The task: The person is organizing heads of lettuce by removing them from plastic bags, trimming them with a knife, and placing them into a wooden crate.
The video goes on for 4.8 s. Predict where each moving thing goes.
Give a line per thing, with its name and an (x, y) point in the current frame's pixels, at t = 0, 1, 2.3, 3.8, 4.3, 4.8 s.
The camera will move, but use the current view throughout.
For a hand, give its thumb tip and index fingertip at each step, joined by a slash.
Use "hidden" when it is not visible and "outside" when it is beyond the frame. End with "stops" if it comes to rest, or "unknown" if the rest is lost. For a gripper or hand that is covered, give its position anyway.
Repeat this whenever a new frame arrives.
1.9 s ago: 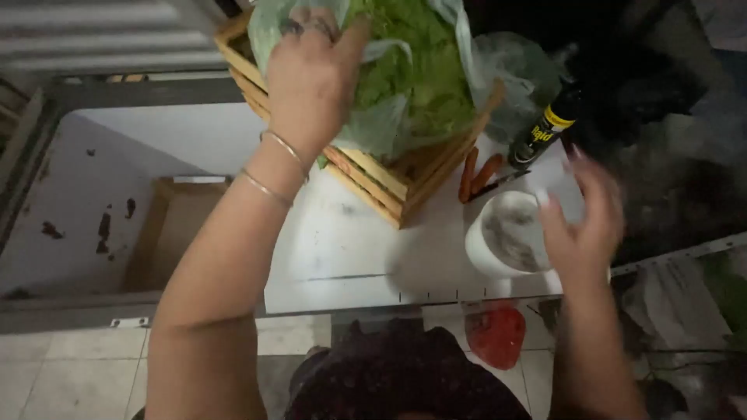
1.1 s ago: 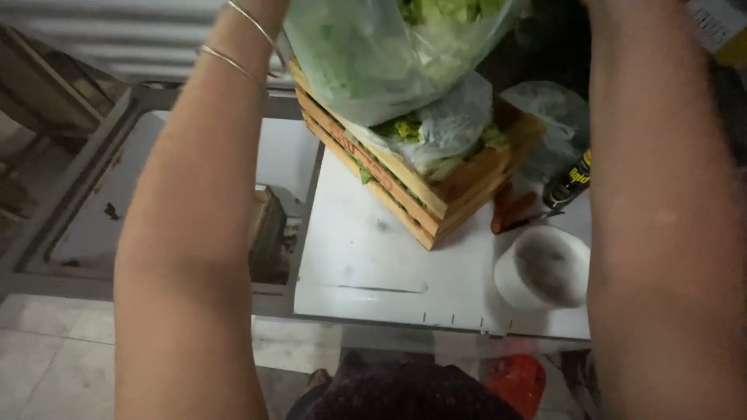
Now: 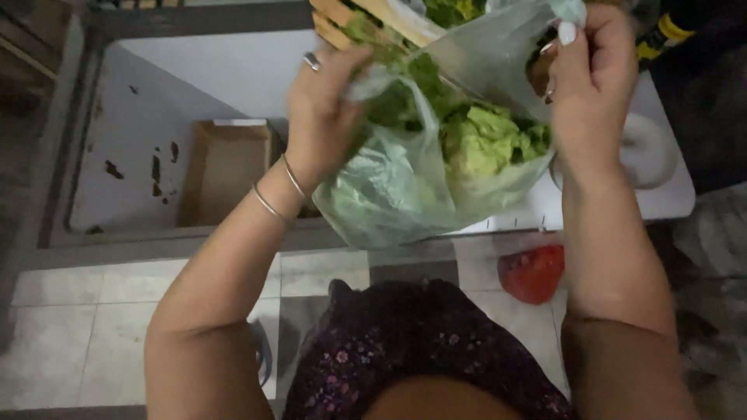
translucent green plastic bag of lettuce: (432, 157) (426, 133) (455, 125) (476, 125) (476, 125) (465, 146)
black-handled knife: (600, 101) (600, 101) (600, 101) (589, 107) (705, 65) (610, 103)
pale green lettuce head: (490, 142) (475, 83) (485, 89) stops
left hand: (347, 100)/(368, 54) (453, 140)/(451, 141) (459, 173)/(435, 120) (434, 201)/(415, 178) (474, 161)/(440, 124) (477, 227)/(478, 221)
right hand: (573, 24)/(569, 35) outside (726, 34)/(728, 21) (606, 109)/(607, 116) (726, 44)/(727, 34) (642, 118)/(613, 112)

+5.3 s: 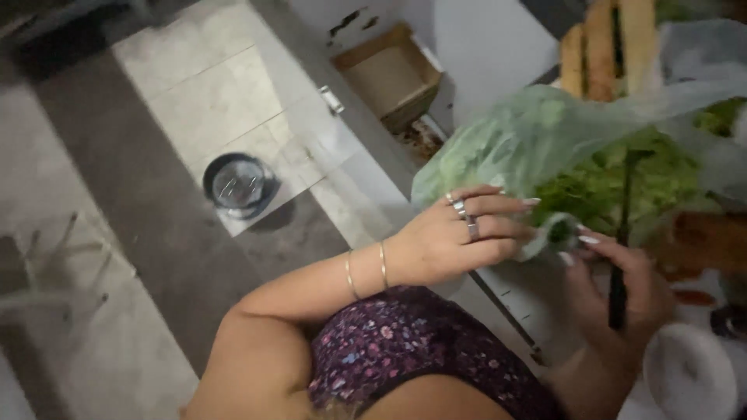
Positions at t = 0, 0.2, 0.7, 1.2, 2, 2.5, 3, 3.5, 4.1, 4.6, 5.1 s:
translucent green plastic bag of lettuce: (554, 163) (567, 173) (555, 172) (554, 166) (551, 174) (553, 179) (548, 169) (511, 171) (524, 169) (523, 165) (518, 176)
black-handled knife: (622, 239) (614, 265) (655, 229) (615, 187) (602, 220) (574, 240) (572, 175) (568, 178) (567, 183) (535, 155) (567, 157)
large green lettuce head: (578, 192) (578, 192) (578, 192) (563, 161) (545, 178) (547, 188) (528, 177) (501, 194) (516, 189) (513, 186) (536, 181)
left hand: (507, 244)/(516, 247) (484, 237)/(481, 220) (498, 166)/(530, 150) (507, 175)/(528, 174) (464, 197)/(514, 135) (494, 220)/(523, 147) (449, 196)/(461, 179) (443, 213)/(433, 212) (463, 218)/(456, 208) (475, 205)/(469, 206) (464, 230)/(478, 150)
right hand: (573, 251)/(593, 244) (522, 306)/(567, 261) (577, 228)/(643, 205) (566, 208)/(608, 168) (539, 243)/(578, 231) (535, 244)/(542, 236) (544, 205)/(559, 171) (543, 214)/(550, 181) (520, 238)/(554, 174) (490, 243)/(529, 165) (507, 256)/(557, 173)

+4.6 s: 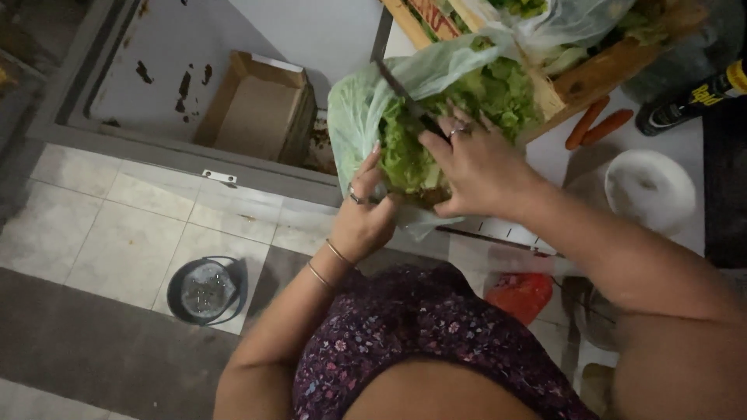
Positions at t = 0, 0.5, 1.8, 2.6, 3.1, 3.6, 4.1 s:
translucent green plastic bag of lettuce: (414, 128) (419, 135) (455, 142) (445, 145) stops
black-handled knife: (418, 111) (443, 97) hidden outside outside outside outside
large green lettuce head: (418, 154) (431, 140) outside outside outside outside outside
left hand: (400, 194)/(396, 198) (409, 212)/(369, 147) (412, 230)/(406, 181) outside outside outside outside
right hand: (436, 210)/(418, 129) (455, 215)/(443, 122) outside outside outside outside outside

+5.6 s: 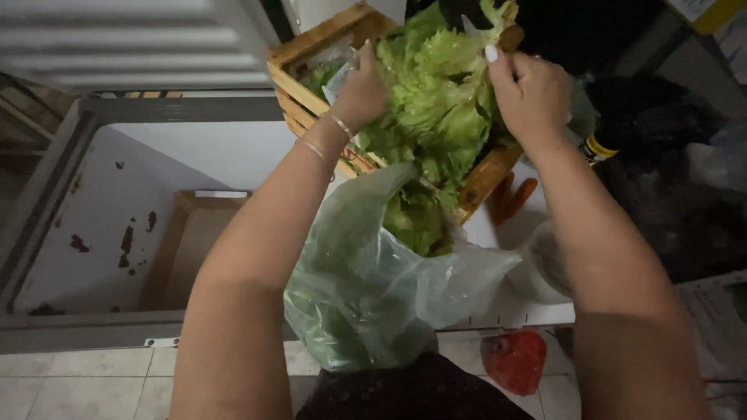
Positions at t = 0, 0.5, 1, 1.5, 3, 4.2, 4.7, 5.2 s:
black-handled knife: (474, 33) hidden hidden hidden hidden hidden (416, 91) hidden
large green lettuce head: (414, 99) (397, 95) (406, 85) (396, 79) (388, 85) (366, 44) (344, 57) (369, 50)
lettuce stem with outer leaves: (461, 76) (523, 60) (519, 60) (453, 95) (451, 93) (447, 136) stops
left hand: (376, 88)/(366, 41) (342, 63)/(363, 65) (415, 93)/(375, 49) (418, 130)/(408, 112) (376, 82)/(355, 55) (356, 76)/(356, 80) (347, 86)/(353, 88) (363, 67)/(372, 68)
right hand: (497, 54)/(517, 94) (602, 18)/(598, 67) (586, 29)/(580, 72) (464, 105)/(489, 118) (462, 96)/(472, 91) (409, 83)/(435, 24) (390, 104)/(398, 59) (423, 74)/(433, 77)

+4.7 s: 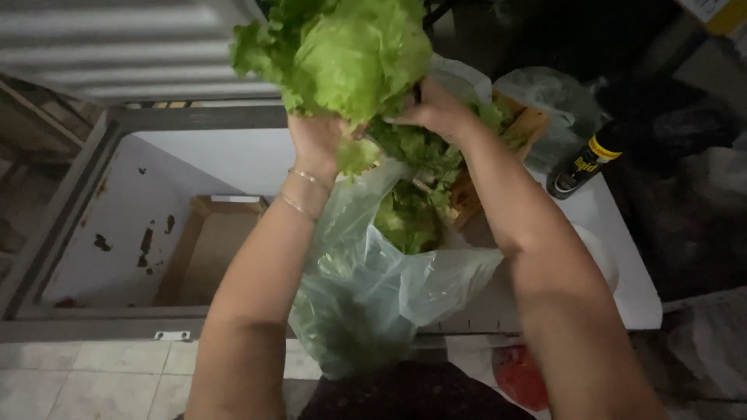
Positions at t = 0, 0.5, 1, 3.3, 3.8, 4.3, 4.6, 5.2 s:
translucent green plastic bag of lettuce: (379, 274) (379, 274) (379, 274) (379, 274) (379, 274) (387, 257) stops
black-handled knife: (418, 91) hidden hidden hidden hidden hidden (453, 296) (446, 261)
large green lettuce head: (344, 58) (370, 50) (396, 50) (241, 211) stops
pale green lettuce head: (407, 219) (407, 219) (407, 219) (407, 219) (407, 219) (407, 219) (407, 219) (414, 205)
left hand: (349, 87)/(356, 89) (363, 67)/(375, 70) (367, 62)/(386, 63) (259, 222)/(248, 223) (274, 217)/(272, 221) (281, 219)/(297, 193) (375, 274)/(377, 258) (351, 225)/(362, 203)
right hand: (392, 103)/(400, 60) (426, 74)/(437, 77) (440, 89)/(447, 66) unknown

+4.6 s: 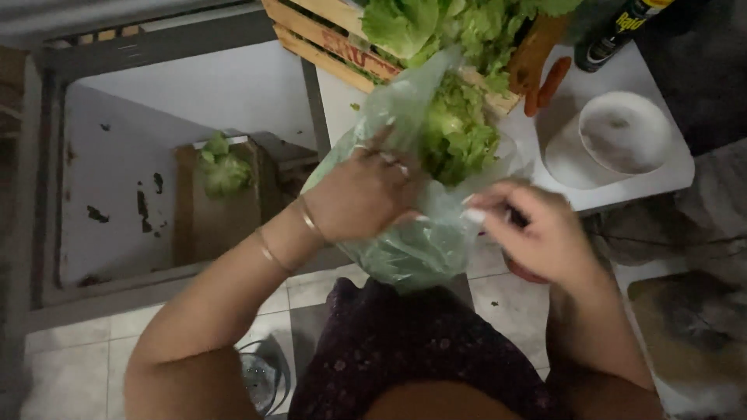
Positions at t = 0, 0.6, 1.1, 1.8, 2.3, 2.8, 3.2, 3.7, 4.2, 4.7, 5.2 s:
translucent green plastic bag of lettuce: (414, 187) (411, 184) (405, 191) (393, 197) (432, 144) (441, 137) (439, 138) (434, 142) (437, 142) (433, 149) (430, 151)
black-handled knife: (514, 215) (486, 177) (494, 225) (503, 167) (523, 136) (543, 63) (472, 93) (497, 97) (522, 102) (549, 107) (586, 158)
pale green lettuce head: (458, 134) (440, 121) (455, 148) (455, 148) (452, 97) (433, 96) (427, 115) (425, 115) (427, 112) (438, 140) (446, 136)
left hand: (423, 207)/(417, 189) (374, 157)/(381, 129) (428, 158)/(414, 122) (442, 174)/(427, 103) (450, 140)/(408, 76) (412, 144)/(374, 84) (422, 159)/(385, 88) (423, 154)/(387, 112) (429, 157)/(389, 118) (418, 160)/(405, 114) (436, 173)/(416, 106)
right hand: (480, 215)/(476, 195) (463, 183)/(471, 148) (474, 227)/(477, 209) (469, 192)/(495, 146) (482, 142)/(521, 79) (538, 97)/(536, 90) (434, 142)/(497, 112) (437, 136)/(479, 144) (485, 79)/(512, 100) (519, 101)/(549, 116) (521, 154)/(540, 166)

